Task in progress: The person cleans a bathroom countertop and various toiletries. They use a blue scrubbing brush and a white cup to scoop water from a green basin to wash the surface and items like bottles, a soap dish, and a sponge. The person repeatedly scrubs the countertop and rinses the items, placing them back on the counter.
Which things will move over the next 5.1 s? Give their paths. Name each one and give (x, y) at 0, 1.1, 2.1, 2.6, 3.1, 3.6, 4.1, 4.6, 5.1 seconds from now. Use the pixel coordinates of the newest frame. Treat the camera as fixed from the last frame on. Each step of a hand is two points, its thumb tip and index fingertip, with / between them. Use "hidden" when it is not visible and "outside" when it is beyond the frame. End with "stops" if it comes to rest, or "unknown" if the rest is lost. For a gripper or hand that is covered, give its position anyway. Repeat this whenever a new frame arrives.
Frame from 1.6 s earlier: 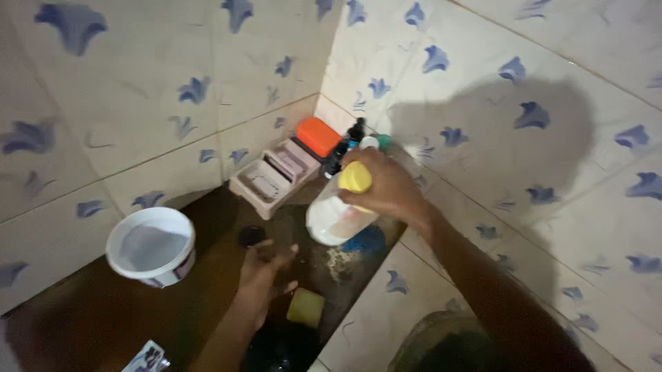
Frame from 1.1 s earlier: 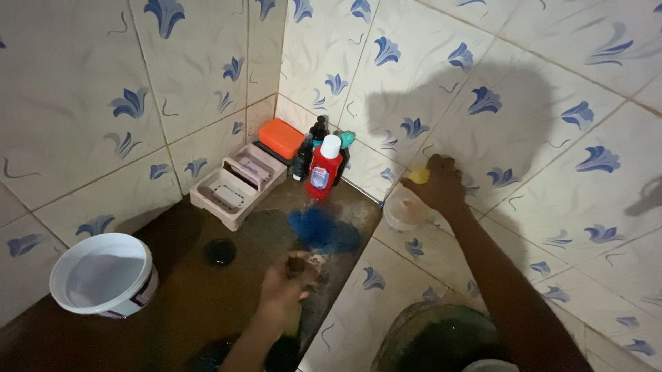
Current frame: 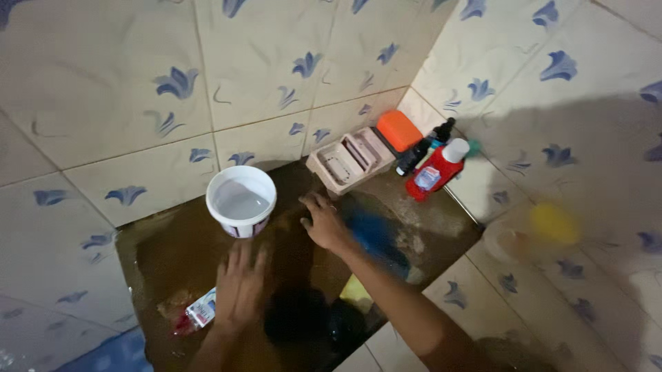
white plastic cup with purple label: (242, 202) (235, 208) outside hidden hidden outside outside hidden hidden
small round black scrubber: (312, 199) hidden (52, 267) outside outside outside outside outside hidden
left hand: (261, 278)/(261, 243) (285, 256)/(285, 241) outside outside outside outside outside unknown
right hand: (303, 223)/(303, 199) (267, 215)/(263, 217) (85, 217)/(70, 258) outside outside outside outside outside outside

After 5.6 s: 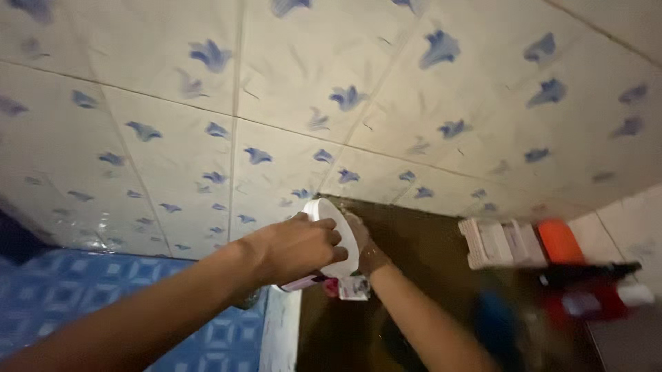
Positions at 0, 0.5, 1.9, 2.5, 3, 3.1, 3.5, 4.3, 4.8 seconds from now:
white plastic cup with purple label: (323, 248) (357, 267) (379, 282) (386, 289) (376, 274) (372, 271) (361, 247) (379, 265) (382, 273)
large dark scouring pad: (398, 341) (398, 341) (389, 321) (401, 254) (407, 271) (413, 264) (444, 261) (458, 228) (473, 232)
left hand: (319, 280)/(330, 262) (348, 280)/(372, 266) (361, 309)/(385, 301) (389, 303)/(406, 290) (367, 297)/(386, 278) (367, 297)/(383, 275) (345, 266)/(364, 253) (354, 293)/(382, 275) (355, 301)/(384, 285)
right hand: (313, 217)/(302, 217) (360, 254)/(358, 250) (377, 345)/(379, 308) (389, 273)/(382, 272) (406, 265)/(398, 263) (410, 259)/(403, 256) (436, 257)/(426, 252) (458, 235)/(466, 227) (443, 272)/(455, 264)

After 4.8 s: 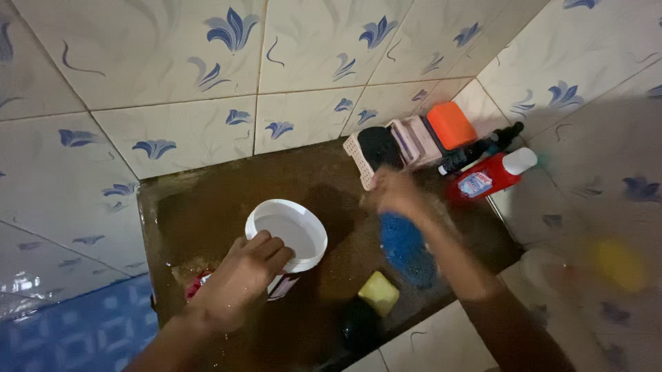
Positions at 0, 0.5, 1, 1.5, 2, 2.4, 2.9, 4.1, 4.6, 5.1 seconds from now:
white plastic cup with purple label: (286, 243) (286, 259) (288, 258) (282, 247) (284, 214) (301, 204) (304, 197) (286, 201) (225, 208) (166, 223)
black mesh scrubber ball: (359, 322) (354, 328) (336, 224) (335, 222) (354, 201) (373, 181) (436, 121) (412, 143) stops
flattened toothpaste tube with red cap: (201, 283) (201, 283) (201, 283) (201, 283) (201, 283) (201, 283) (201, 283) (201, 283) (201, 284) (200, 267)
left hand: (261, 291)/(292, 257) (263, 303)/(292, 272) (283, 286)/(311, 261) (287, 256)/(307, 251) (299, 244)/(317, 231) (284, 230)/(310, 207) (283, 228)/(304, 207) (260, 230)/(269, 196) (206, 285)/(191, 249) (234, 245)/(229, 239)
right hand: (364, 202)/(376, 189) (365, 339)/(357, 315) (349, 215)/(340, 211) (336, 210)/(326, 209) (313, 211)/(308, 210) (371, 184)/(372, 173) (440, 119)/(453, 111) (306, 186)/(308, 169) (263, 188)/(266, 170) (192, 226)/(182, 226)

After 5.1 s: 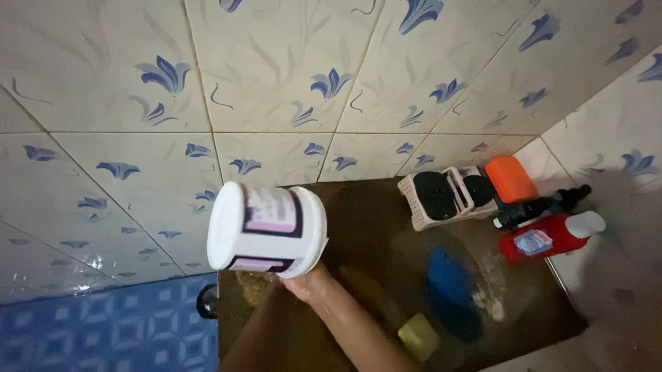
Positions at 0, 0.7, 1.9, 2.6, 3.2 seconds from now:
white plastic cup with purple label: (267, 229) (338, 186) (343, 195) stops
flattened toothpaste tube with red cap: (289, 269) (301, 241) (324, 258) (325, 257) (332, 254)
left hand: (298, 263)/(294, 258) (302, 231)/(301, 231) (288, 247)/(296, 242) (295, 269)/(298, 255) (268, 276)/(268, 259)
right hand: (281, 237)/(272, 236) (359, 194)/(369, 191) (300, 254)/(298, 235) (301, 242)/(293, 241) (305, 225)/(310, 248)

